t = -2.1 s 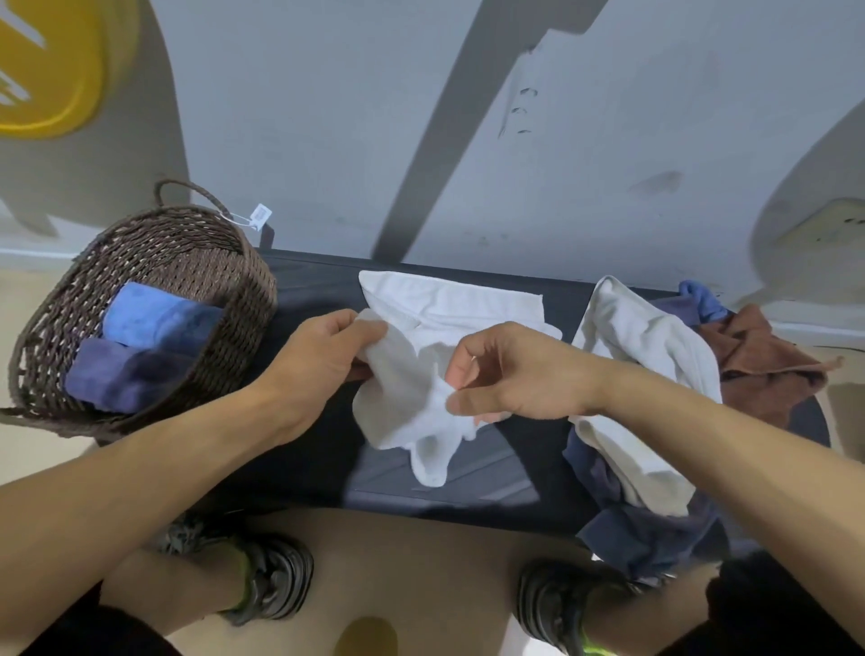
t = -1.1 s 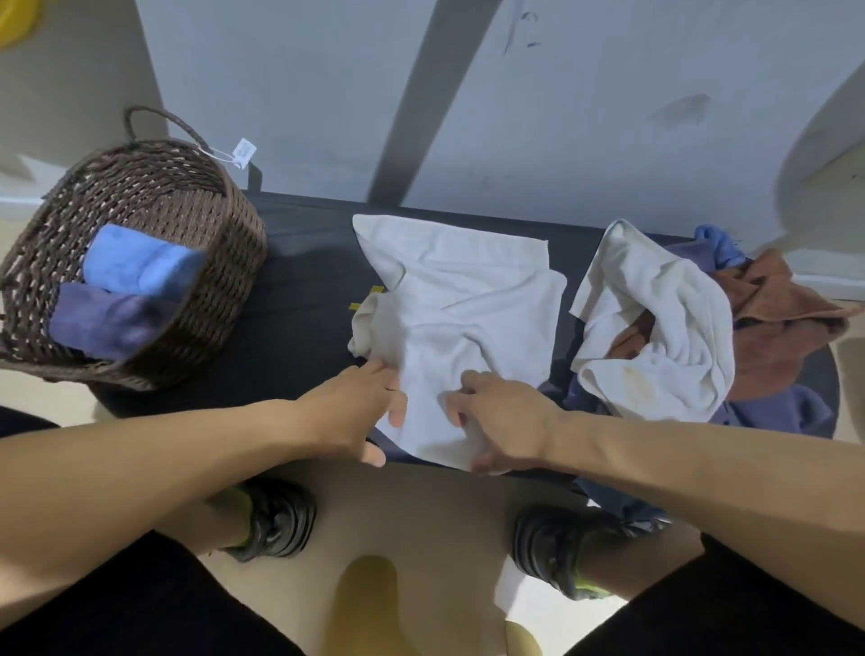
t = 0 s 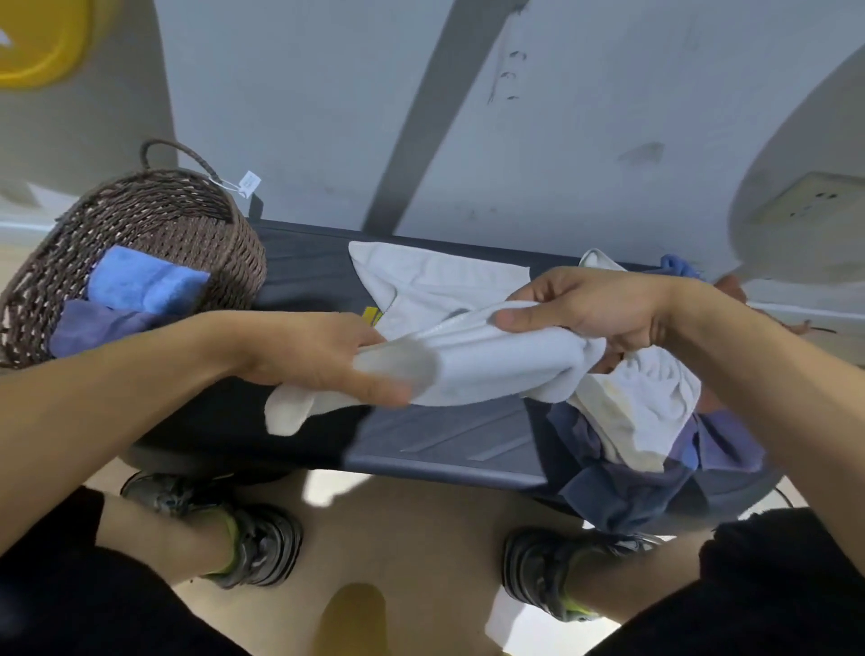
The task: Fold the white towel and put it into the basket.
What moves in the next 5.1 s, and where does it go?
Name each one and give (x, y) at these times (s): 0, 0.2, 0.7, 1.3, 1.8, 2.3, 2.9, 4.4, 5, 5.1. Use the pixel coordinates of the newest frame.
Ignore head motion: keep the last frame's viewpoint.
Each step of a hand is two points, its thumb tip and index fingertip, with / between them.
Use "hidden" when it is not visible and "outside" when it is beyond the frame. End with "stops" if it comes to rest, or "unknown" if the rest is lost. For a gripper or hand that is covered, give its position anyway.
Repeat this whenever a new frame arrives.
white towel: (453, 345) (459, 361) (455, 332) (446, 334) (439, 340) (407, 374) (409, 369) (364, 372) (366, 359) (369, 361)
left hand: (410, 398)/(381, 395) (397, 376)/(356, 408) (389, 290)/(381, 304) (399, 403)/(381, 408) (330, 361)/(318, 374) (321, 417)/(293, 432) (316, 420)/(293, 436) (248, 431)/(227, 445) (330, 433)/(327, 429) (337, 436)/(333, 427)
right hand: (498, 322)/(508, 352) (525, 328)/(516, 351) (548, 281)/(561, 251) (519, 378)/(532, 375) (576, 404)/(558, 392) (408, 294)/(400, 291) (358, 258)/(358, 259) (306, 244)/(317, 238) (424, 481)/(460, 454) (431, 477)/(465, 471)

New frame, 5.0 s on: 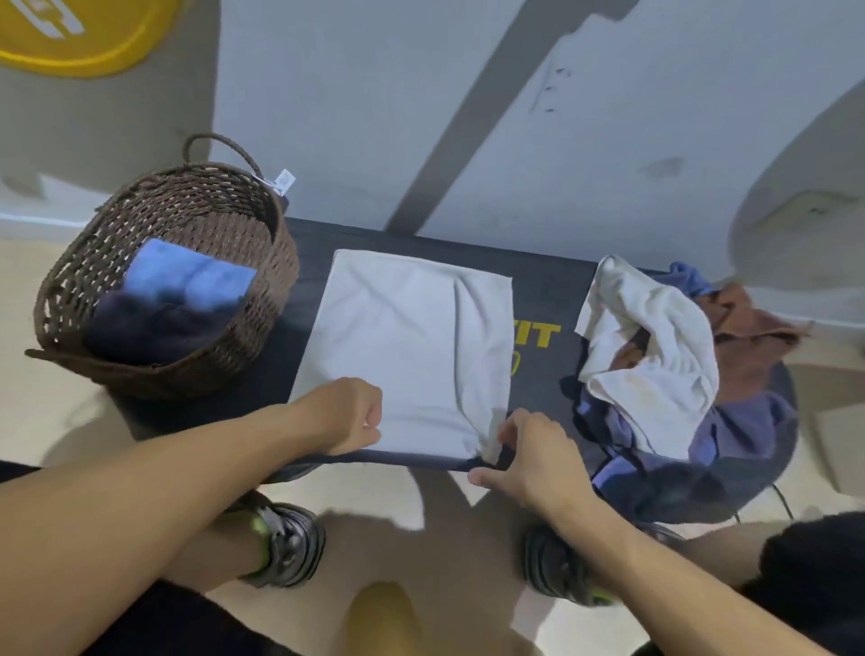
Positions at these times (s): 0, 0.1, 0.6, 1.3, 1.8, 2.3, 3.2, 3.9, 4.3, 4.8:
left hand: (375, 427)/(370, 423) (380, 429)/(376, 421) (384, 434)/(376, 422) (382, 436)/(373, 420) (381, 435)/(373, 421) (388, 400)/(381, 390) (374, 295)/(374, 260) (361, 259)/(355, 253) (351, 248)/(350, 249) (347, 250)/(349, 252)
right hand: (470, 471)/(503, 445) (475, 468)/(507, 462) (489, 423)/(500, 426) (494, 429)/(494, 418) (526, 422)/(505, 423) (513, 364)/(511, 363) (487, 302)/(497, 299) (494, 285)/(502, 282) (495, 283)/(498, 279) (502, 268)/(505, 272)

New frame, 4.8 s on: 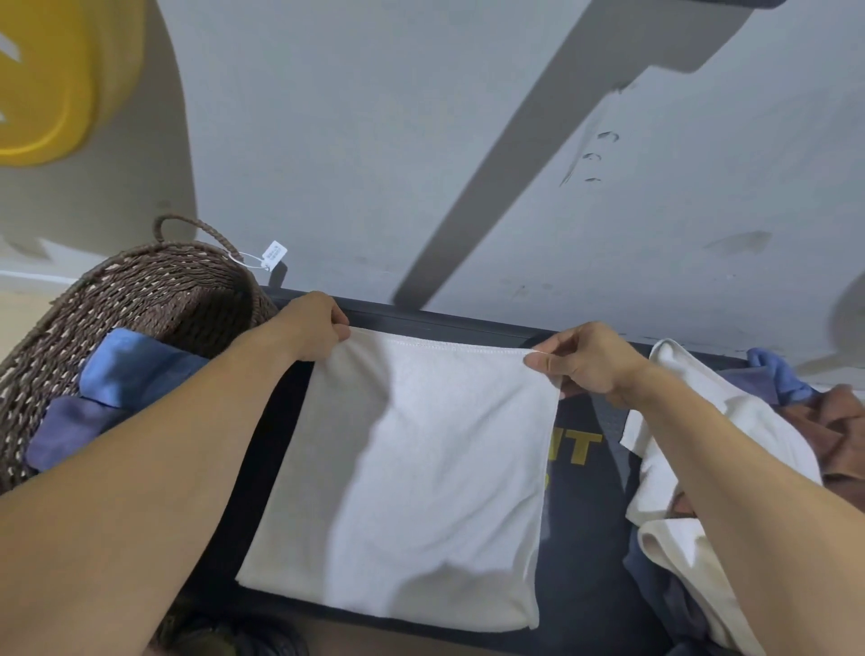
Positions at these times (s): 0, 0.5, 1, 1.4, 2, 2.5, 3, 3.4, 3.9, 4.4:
white towel: (412, 476) (409, 471) (416, 464) (407, 462) (419, 480) (419, 478) (419, 476) (419, 472) (426, 449) (431, 539)
left hand: (342, 331)/(343, 334) (323, 326)/(338, 330) (486, 390)/(491, 366) (486, 487)/(494, 417) (413, 614)/(423, 553) (411, 598)/(421, 554) (408, 601)/(404, 584) (417, 570)/(408, 568) (326, 525)/(322, 511) (328, 552)/(311, 559)
right hand: (526, 362)/(529, 367) (526, 350)/(533, 368) (520, 397)/(544, 418) (510, 634)/(548, 599) (529, 592)/(560, 624) (565, 585)/(565, 582) (555, 599)/(563, 582) (461, 642)/(475, 579) (513, 536)/(530, 569) (545, 531)/(558, 547)

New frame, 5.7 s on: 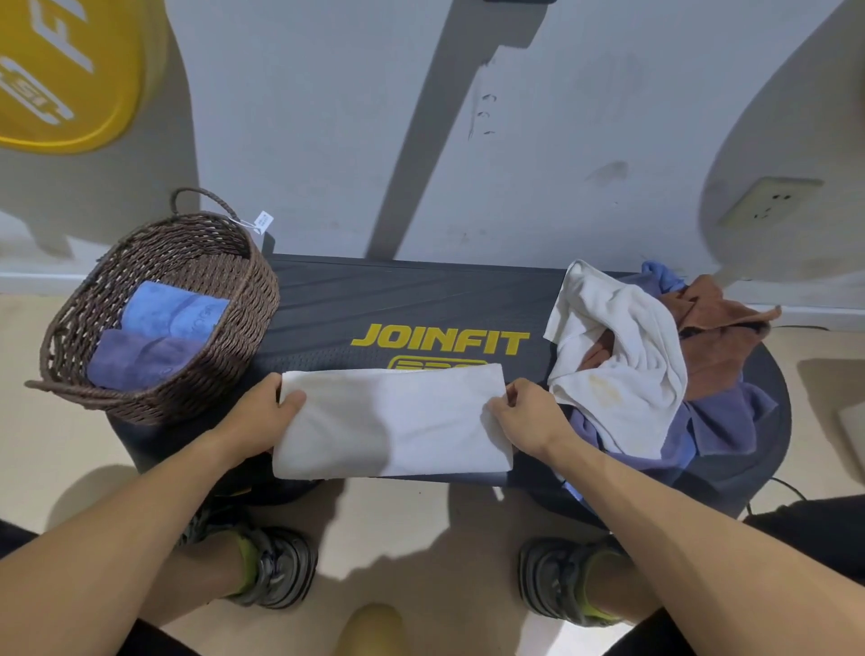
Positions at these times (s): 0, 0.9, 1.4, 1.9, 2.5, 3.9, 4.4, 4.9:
left hand: (302, 391)/(296, 397) (311, 463)/(278, 467) (364, 405)/(353, 381) (382, 446)/(369, 391) (389, 437)/(379, 385) (374, 418)/(375, 406) (357, 411)/(327, 415) (372, 449)/(349, 463)
right hand: (498, 398)/(507, 408) (492, 457)/(513, 459) (457, 418)/(462, 404) (470, 415)/(499, 391) (469, 424)/(491, 420) (409, 427)/(413, 394) (390, 446)/(400, 413) (389, 443)/(403, 401)

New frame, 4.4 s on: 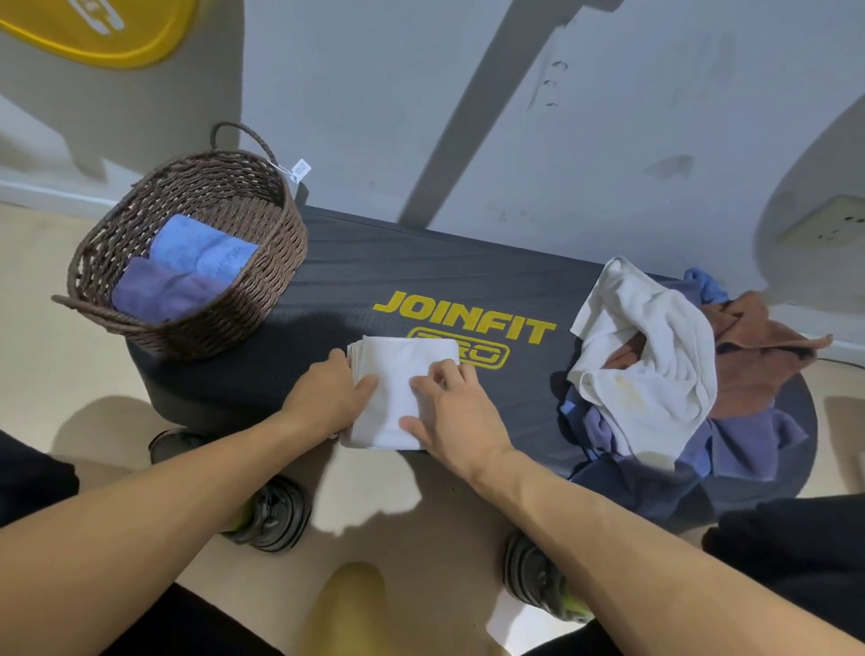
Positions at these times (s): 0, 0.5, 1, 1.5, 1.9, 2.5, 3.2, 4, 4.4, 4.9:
white towel: (399, 391) (398, 389) (420, 371) (457, 406) (463, 402) (468, 400) (470, 392) (463, 391) (466, 388) (479, 382)
left hand: (371, 376)/(340, 376) (381, 415)/(356, 426) (431, 359)/(421, 332) (415, 374)/(383, 358) (431, 403)/(431, 384) (429, 462)/(447, 410) (448, 402)/(439, 365) (433, 349)/(404, 370) (444, 335)/(425, 374) (474, 332)/(462, 345)
right hand: (401, 415)/(414, 385) (400, 413)/(419, 373) (437, 386)/(438, 338) (492, 366)/(498, 381) (522, 362)/(529, 353) (478, 481)/(481, 406) (504, 391)/(511, 393) (502, 371)/(515, 409) (509, 375)/(512, 414) (525, 384)/(541, 396)

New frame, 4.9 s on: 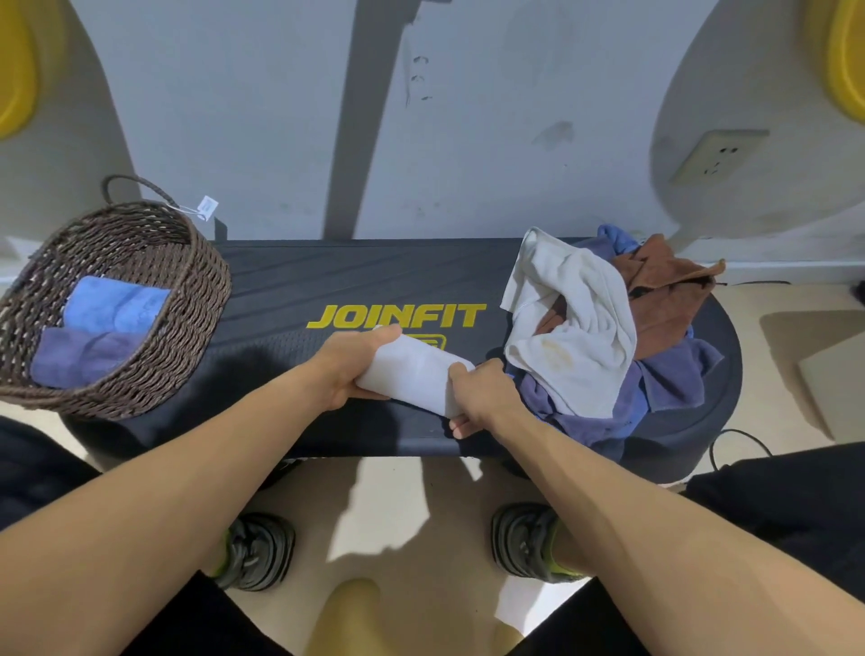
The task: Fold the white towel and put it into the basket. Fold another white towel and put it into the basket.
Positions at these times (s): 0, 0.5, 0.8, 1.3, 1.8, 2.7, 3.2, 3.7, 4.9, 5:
white towel: (414, 375) (315, 294) (164, 250) (96, 236) (140, 256) stops
white towel with a yellowish stain: (576, 322) (576, 322) (576, 322) (576, 322) (576, 322) (576, 322) (576, 322) (582, 317) (399, 314) (391, 314)
left hand: (400, 328)/(396, 343) (297, 196)/(313, 242) (111, 141)/(157, 186) (57, 241)/(26, 230) (119, 323)/(116, 282) (108, 319)/(113, 279) (318, 233)/(327, 240) (586, 359)/(568, 318) (330, 267)/(288, 296) (336, 274)/(300, 315)
right hand: (460, 366)/(482, 375) (279, 332)/(302, 284) (145, 256)/(178, 266) (92, 222)/(109, 221) (138, 247)/(152, 239) (159, 280)/(100, 246) (398, 214)/(398, 184) (608, 316)/(610, 279) (425, 330)/(437, 314) (372, 329)/(391, 295)

